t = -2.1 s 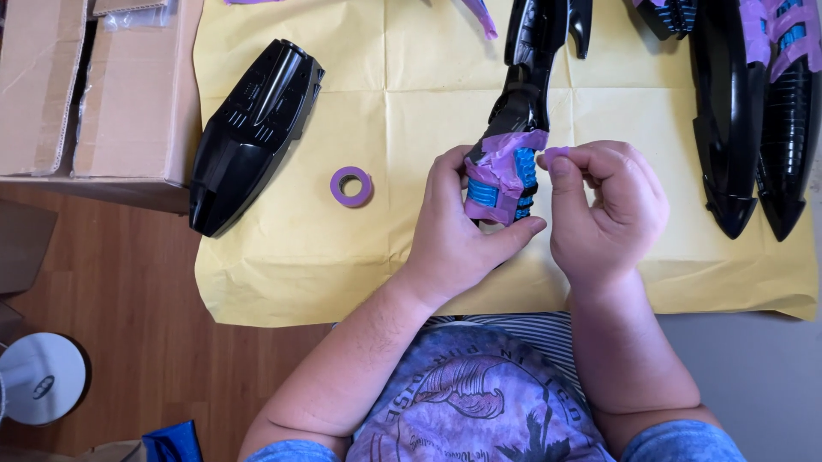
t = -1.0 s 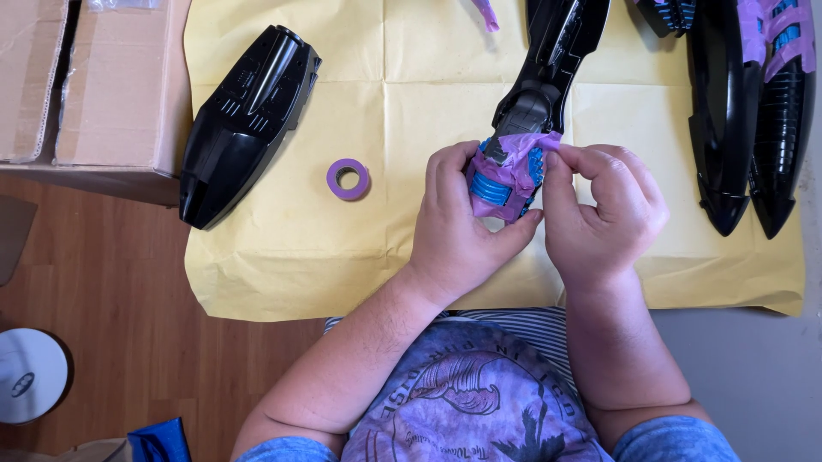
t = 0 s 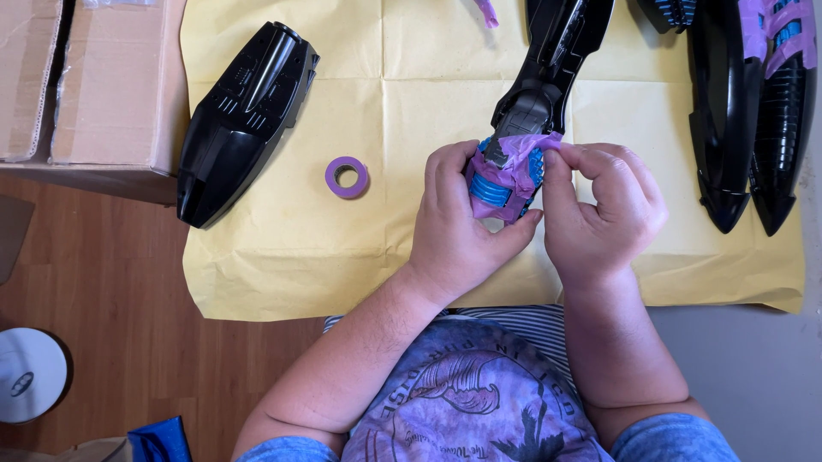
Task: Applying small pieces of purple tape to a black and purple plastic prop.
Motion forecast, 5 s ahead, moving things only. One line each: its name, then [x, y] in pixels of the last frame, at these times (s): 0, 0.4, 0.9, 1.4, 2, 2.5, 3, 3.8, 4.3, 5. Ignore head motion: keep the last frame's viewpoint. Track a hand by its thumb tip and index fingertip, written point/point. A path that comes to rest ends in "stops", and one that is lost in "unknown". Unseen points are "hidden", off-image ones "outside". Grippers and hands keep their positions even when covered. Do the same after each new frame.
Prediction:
black pronged plastic prop with purple tape and blue ribs: [524, 126] [529, 132] [533, 133] [510, 124] [515, 132] [520, 142] [532, 138] [492, 128] [499, 124] [499, 124]
roll of purple tape: [347, 177] [347, 177] [347, 177] [347, 177] [347, 177] [347, 177] [347, 177] [351, 177] [353, 177] [423, 219]
small piece of purple tape: [550, 142] [557, 149] [561, 148] [538, 156] [524, 152] [533, 160] [542, 159] hidden hidden hidden
left hand: [533, 214]/[475, 149] [533, 216]/[479, 150] [533, 216]/[480, 150] [523, 218]/[472, 148] [501, 222]/[478, 154] [501, 230]/[483, 163] [506, 229]/[486, 157] [441, 165]/[461, 75] [365, 194]/[356, 178] [436, 241]/[421, 231]
right hand: [559, 145]/[558, 157] [566, 153]/[571, 156] [564, 148]/[585, 124] [547, 163]/[550, 149] [528, 151]/[532, 159] [532, 168]/[542, 151] [575, 138]/[566, 140] [681, 152]/[672, 159] unknown

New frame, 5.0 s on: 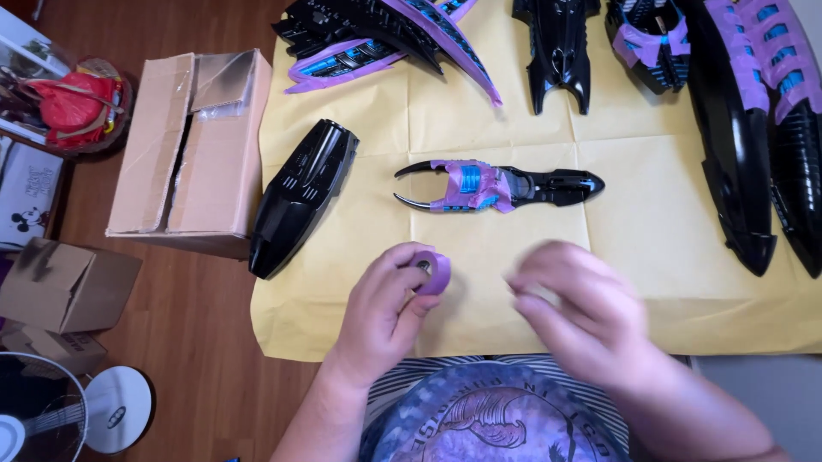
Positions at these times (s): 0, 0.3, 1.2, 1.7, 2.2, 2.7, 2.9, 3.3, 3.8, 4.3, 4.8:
black pronged plastic prop with purple tape and blue ribs: [498, 186] [498, 186] [498, 186] [498, 186] [498, 186] [507, 185] [490, 168] [450, 208] [466, 217] [469, 203] [474, 199]
roll of purple tape: [430, 272] [452, 288] [442, 285] [388, 251] hidden hidden hidden [373, 238] stops
small piece of purple tape: hidden hidden hidden hidden [571, 243] [580, 245] [590, 243] [566, 259] [537, 258] [516, 240] [514, 234]
left hand: [441, 291]/[430, 282] [456, 304]/[445, 303] [462, 298]/[437, 305] [386, 253]/[387, 265] [445, 223]/[458, 156] [458, 230]/[474, 153] [476, 253]/[459, 154] [510, 271]/[470, 185] [513, 285]/[479, 195] [512, 275]/[484, 199] [513, 280]/[483, 205]
right hand: [515, 296]/[508, 280] [474, 292]/[475, 290] [466, 293]/[468, 291] [466, 387]/[465, 378] [576, 251]/[578, 244] [584, 250]/[588, 243] [591, 247]/[595, 243] [563, 266]/[578, 229] [541, 254]/[543, 248] [513, 225]/[516, 225] [506, 219]/[512, 218]

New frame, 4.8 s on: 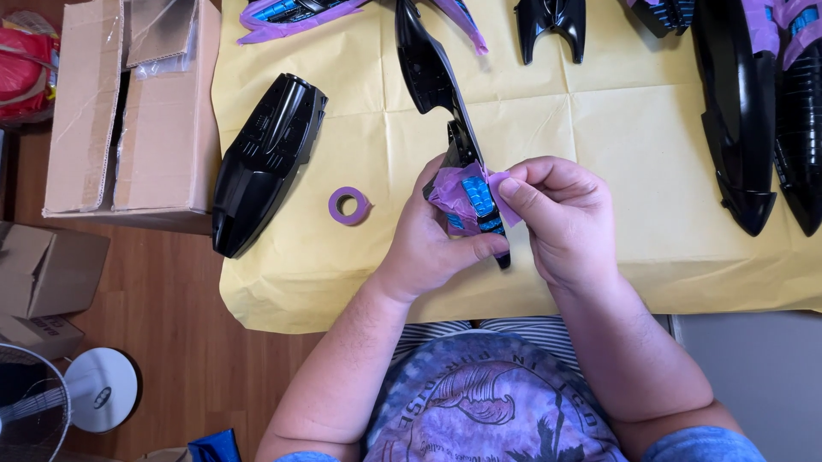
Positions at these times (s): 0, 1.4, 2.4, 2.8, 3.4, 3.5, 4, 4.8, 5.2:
black pronged plastic prop with purple tape and blue ribs: [461, 159] [462, 165] [477, 172] [479, 173] [484, 173] stops
small piece of purple tape: [505, 198] [501, 201] [511, 215] [513, 219] [515, 216] [514, 215] [516, 223] stops
left hand: [503, 248]/[470, 165] [511, 259]/[480, 170] [505, 265]/[485, 173] [512, 265]/[488, 172] [515, 271]/[493, 178] [516, 270]/[494, 177] [515, 276]/[498, 185] [518, 285]/[506, 191] [508, 277]/[496, 188]
right hand: [497, 180]/[503, 180] [503, 182]/[506, 163] [515, 217]/[511, 220] [514, 216]/[509, 219] [518, 229]/[518, 233] [519, 226]/[517, 233] [528, 274]/[521, 235] [523, 276]/[525, 235] [538, 236]/[530, 226]

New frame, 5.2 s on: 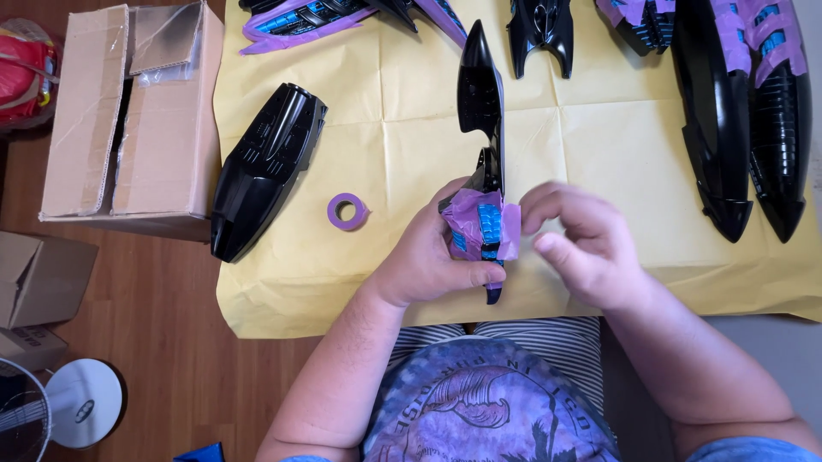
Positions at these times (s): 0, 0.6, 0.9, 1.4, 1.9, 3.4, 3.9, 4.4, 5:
black pronged plastic prop with purple tape and blue ribs: [484, 180] [485, 181] [487, 181] [480, 179] [469, 172] [475, 159] [475, 159] [475, 159] [483, 159]
roll of purple tape: [347, 210] [347, 210] [347, 210] [347, 210] [347, 210] [454, 266] [432, 261] [421, 257] [390, 234]
small piece of purple tape: hidden hidden hidden hidden hidden hidden [477, 259] [547, 204] [619, 148]
left hand: [502, 280]/[491, 194] [509, 278]/[493, 191] [509, 277]/[493, 193] [513, 279]/[496, 186] [504, 261]/[480, 177] [469, 285]/[450, 283] [457, 273]/[427, 286] [430, 264]/[425, 276] [436, 186]/[451, 120]
right hand: [531, 239]/[523, 230] [504, 256]/[517, 265] [503, 255]/[517, 262] [489, 287]/[507, 186] [497, 292]/[495, 192] [478, 267]/[479, 267] [482, 289]/[486, 241] [470, 324]/[473, 330] [579, 195]/[647, 130]

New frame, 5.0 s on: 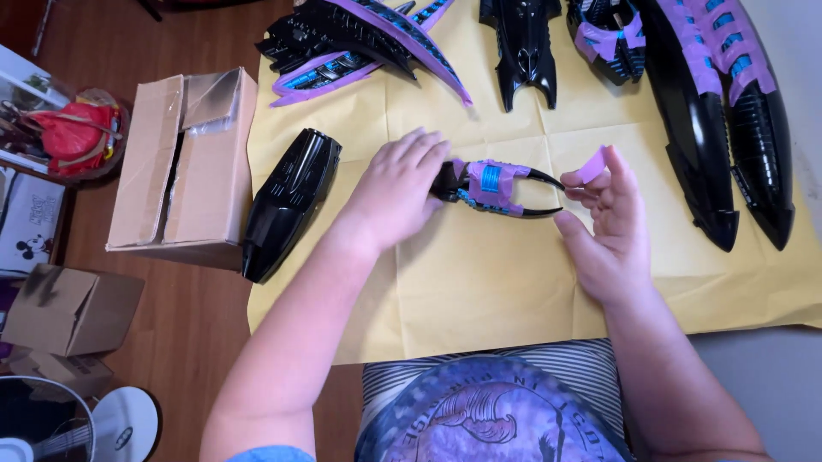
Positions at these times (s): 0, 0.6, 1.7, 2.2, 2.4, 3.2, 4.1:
black pronged plastic prop with purple tape and blue ribs: [470, 184] [468, 194] [468, 228] [490, 231] [493, 234] [497, 232] [502, 231]
roll of purple tape: [393, 254] [371, 238] stops
small piece of purple tape: [591, 167] [569, 172] [544, 211] [546, 219] [545, 214] [543, 211] [536, 210]
left hand: [435, 210]/[444, 152] [431, 195]/[443, 170] [429, 225]/[442, 223] [448, 236]/[453, 244] [450, 240]/[456, 245] [459, 239]/[463, 246] [461, 277]/[480, 236]
right hand: [561, 211]/[612, 150] [550, 212]/[573, 151] [533, 214]/[547, 192] [542, 221]/[586, 190] [537, 217]/[586, 188] [535, 213]/[584, 187] [532, 218]/[570, 185]

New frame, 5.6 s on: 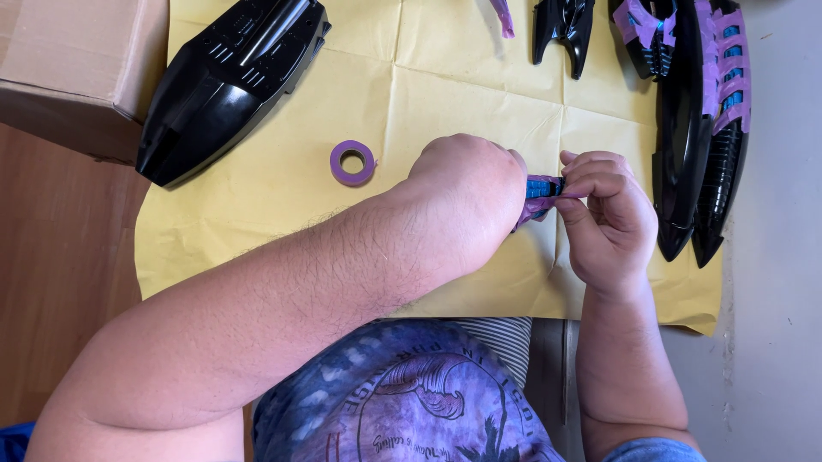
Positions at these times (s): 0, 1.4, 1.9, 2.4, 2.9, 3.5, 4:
black pronged plastic prop with purple tape and blue ribs: [534, 196] [528, 193] [535, 186] [549, 188] [544, 189] [429, 170] [431, 172]
small piece of purple tape: [555, 199] [563, 186] [564, 190] [562, 197] [561, 190] [570, 184] [569, 180]
left hand: [465, 194]/[480, 202] [482, 198]/[473, 196] [517, 194]/[469, 185] [539, 196]/[480, 183] [557, 215]/[476, 186] [542, 190]/[483, 188] [507, 187]/[481, 190]

